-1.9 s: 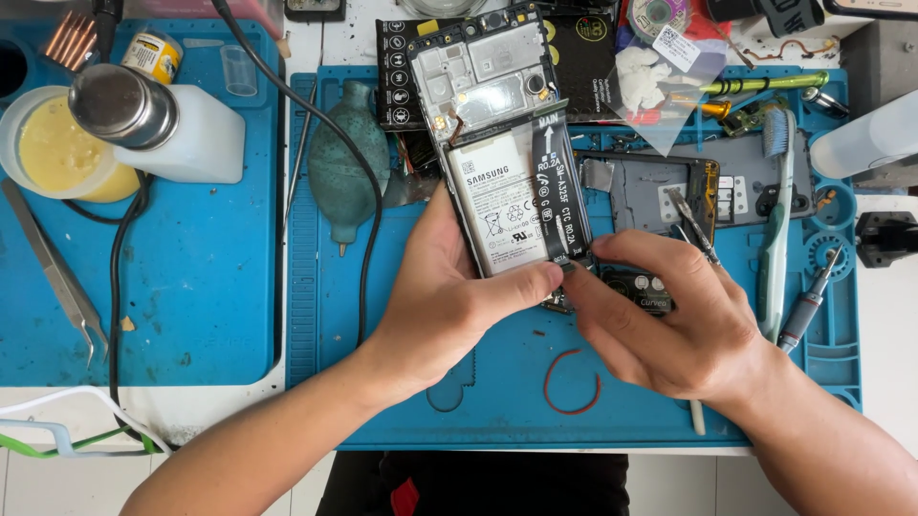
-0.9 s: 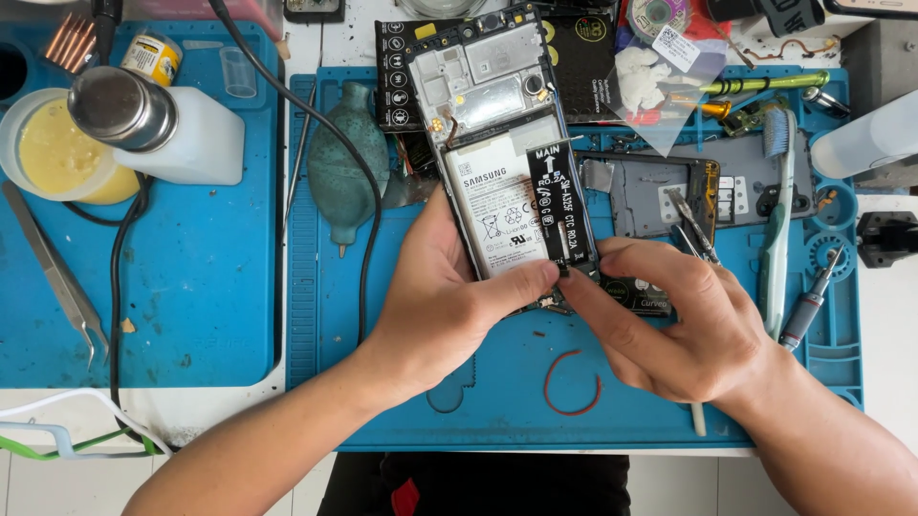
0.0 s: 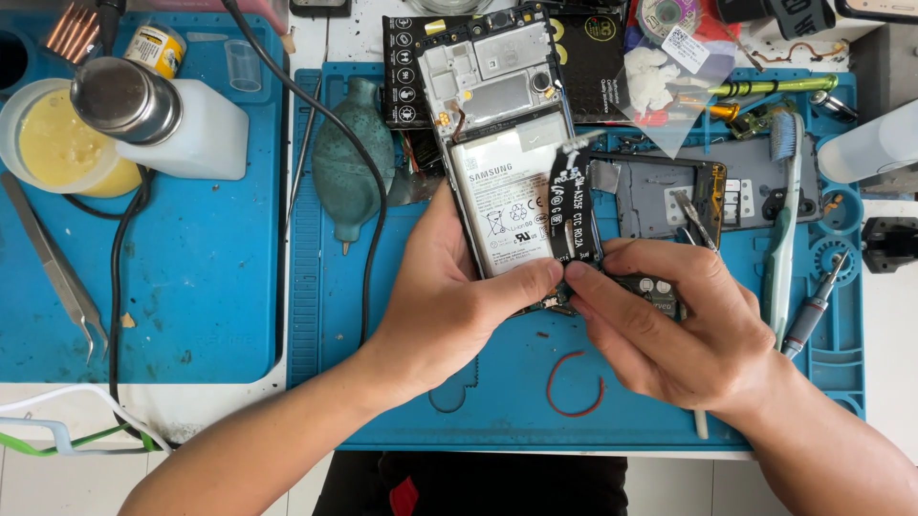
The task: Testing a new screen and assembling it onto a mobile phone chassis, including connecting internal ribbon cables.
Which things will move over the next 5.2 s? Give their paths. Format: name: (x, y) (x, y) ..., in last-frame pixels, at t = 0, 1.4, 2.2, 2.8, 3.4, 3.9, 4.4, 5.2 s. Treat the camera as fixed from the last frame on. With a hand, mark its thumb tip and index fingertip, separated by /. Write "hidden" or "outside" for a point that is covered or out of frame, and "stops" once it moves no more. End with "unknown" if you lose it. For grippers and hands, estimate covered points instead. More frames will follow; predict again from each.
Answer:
opened Samsung phone chassis with battery and ribbon cable: (506, 158) (495, 156) (508, 168) (520, 172) (525, 163) (533, 161) (551, 163) (563, 173)
left hand: (560, 266)/(536, 172) (542, 259)/(525, 162) (552, 261)/(530, 160) (557, 268)/(541, 165) (562, 272)/(545, 165) (557, 268)/(547, 170) (573, 273)/(566, 164) (576, 284)/(571, 181)
right hand: (598, 300)/(580, 273) (569, 301)/(573, 261) (595, 273)/(585, 266) (606, 285)/(612, 266) (609, 299)/(598, 276) outside/(536, 515) unknown

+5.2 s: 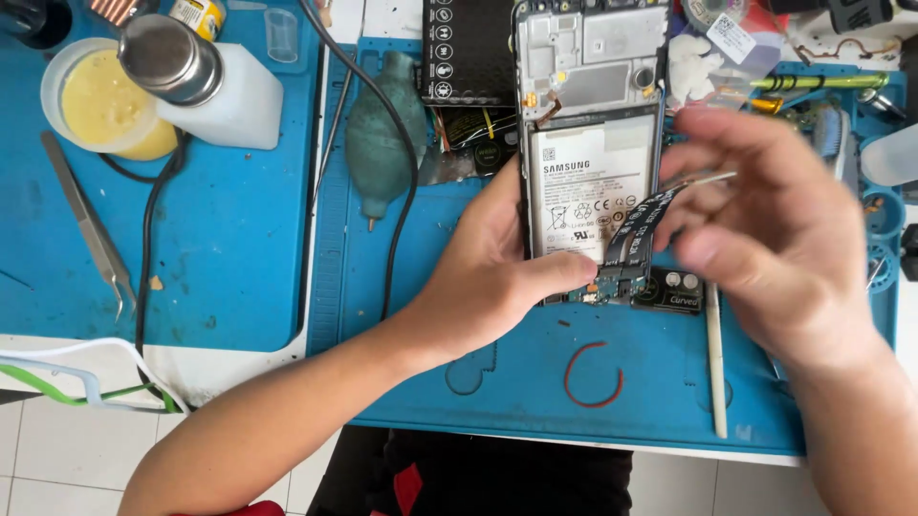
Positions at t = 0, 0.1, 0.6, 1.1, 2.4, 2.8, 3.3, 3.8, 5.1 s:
opened Samsung phone chassis with battery and ribbon cable: (591, 151) (595, 155) (619, 198) (642, 222) (601, 271) (599, 272) (596, 268) (595, 269) (586, 282)
left hand: (598, 263)/(598, 161) (600, 258)/(599, 163) (629, 311)/(621, 209) (632, 330)/(642, 226) (634, 347)/(655, 298) (630, 346)/(653, 294) (629, 344)/(651, 292) (629, 343)/(651, 294) (626, 292)/(624, 277)
right hand: (688, 246)/(692, 120) (650, 273)/(677, 130) (650, 244)/(678, 166) (679, 215)/(665, 160) (650, 251)/(670, 285) (650, 249)/(667, 289) (646, 246)/(672, 287) (668, 226)/(661, 281) (704, 213)/(683, 277)

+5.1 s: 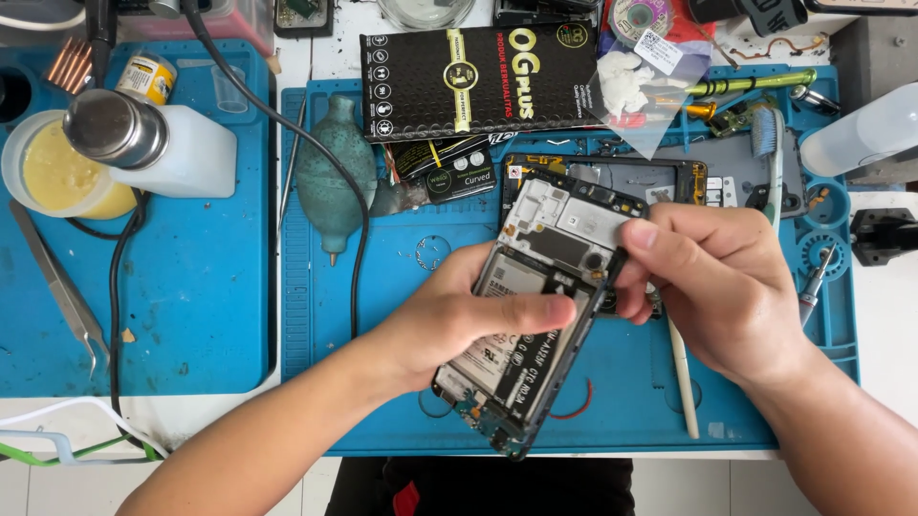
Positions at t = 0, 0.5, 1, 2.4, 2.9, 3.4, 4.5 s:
opened Samsung phone chassis with battery and ribbon cable: (535, 302) (525, 329) (507, 298) (506, 274) (514, 276) (513, 276) (518, 269)
left hand: (566, 312)/(575, 292) (540, 312)/(561, 312) (514, 250)/(594, 320) (508, 218)/(598, 295) (512, 217)/(589, 301) (509, 214)/(589, 303) (531, 255)/(515, 216)
right hand: (638, 227)/(628, 289) (621, 260)/(625, 202) (612, 249)/(632, 212) (609, 225)/(618, 177) (611, 227)/(621, 171) (611, 232)/(624, 178) (602, 270)/(600, 252)

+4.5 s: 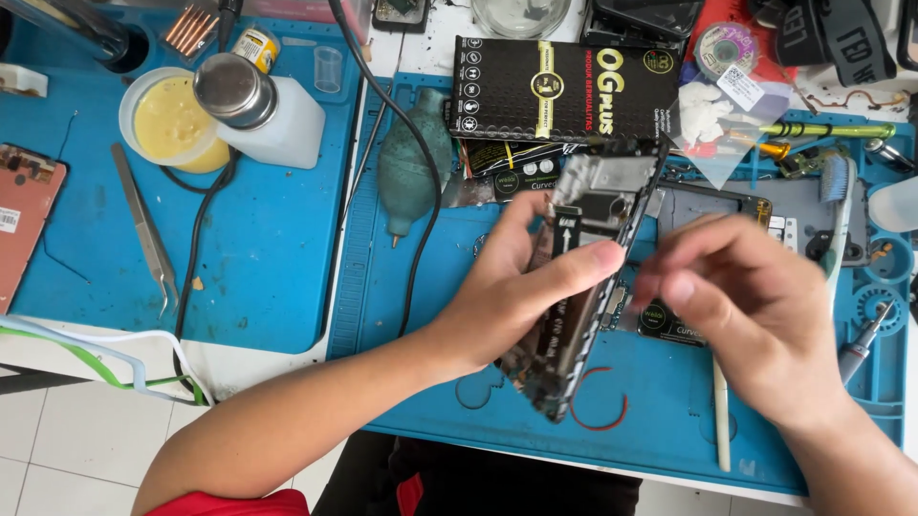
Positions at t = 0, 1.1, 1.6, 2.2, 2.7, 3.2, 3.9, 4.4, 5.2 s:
opened Samsung phone chassis with battery and ribbon cable: (585, 272) (586, 231) (583, 228) (615, 209) (619, 196) (616, 195) (618, 204) (623, 202) (626, 196)
left hand: (607, 259)/(585, 223) (597, 260)/(552, 173) (590, 260)/(549, 169) (607, 286)/(611, 219) (606, 321)/(616, 275) (588, 324)/(613, 280) (587, 340)/(616, 289) (615, 328)/(633, 271) (600, 316)/(621, 265)
right hand: (668, 284)/(665, 268) (613, 325)/(595, 282) (615, 321)/(588, 251) (633, 325)/(636, 255) (628, 313)/(632, 241) (630, 316)/(627, 241) (626, 323)/(632, 225) (626, 326)/(636, 247) (620, 321)/(638, 261)

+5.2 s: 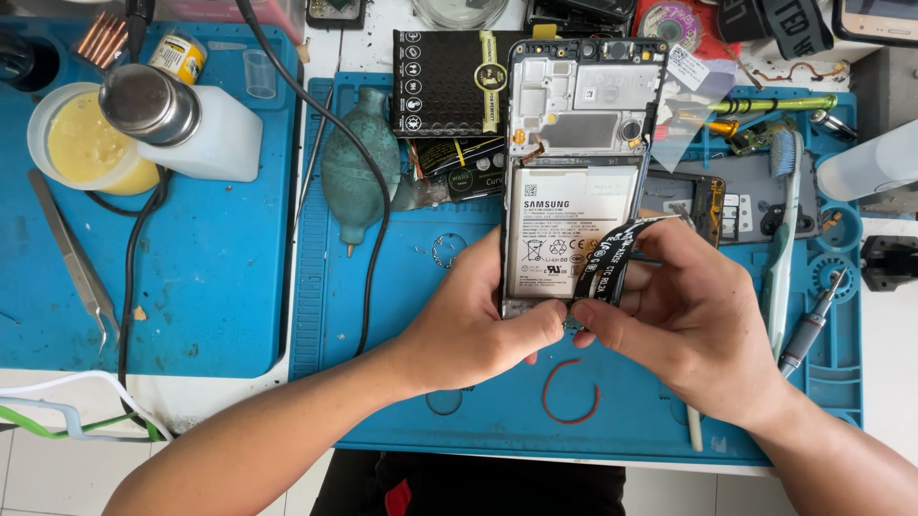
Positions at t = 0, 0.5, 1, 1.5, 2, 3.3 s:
opened Samsung phone chassis with battery and ribbon cable: (578, 186) (577, 187) (577, 187) (567, 193) (564, 194) (514, 157)
left hand: (560, 311)/(579, 257) (563, 315)/(580, 258) (557, 315)/(573, 267) (580, 313)/(586, 265) (571, 313)/(576, 274) (547, 268)/(549, 199)
right hand: (582, 314)/(596, 252) (582, 315)/(593, 255) (581, 318)/(589, 250) (590, 310)/(575, 229) (632, 301)/(583, 259) (663, 252)/(656, 273)

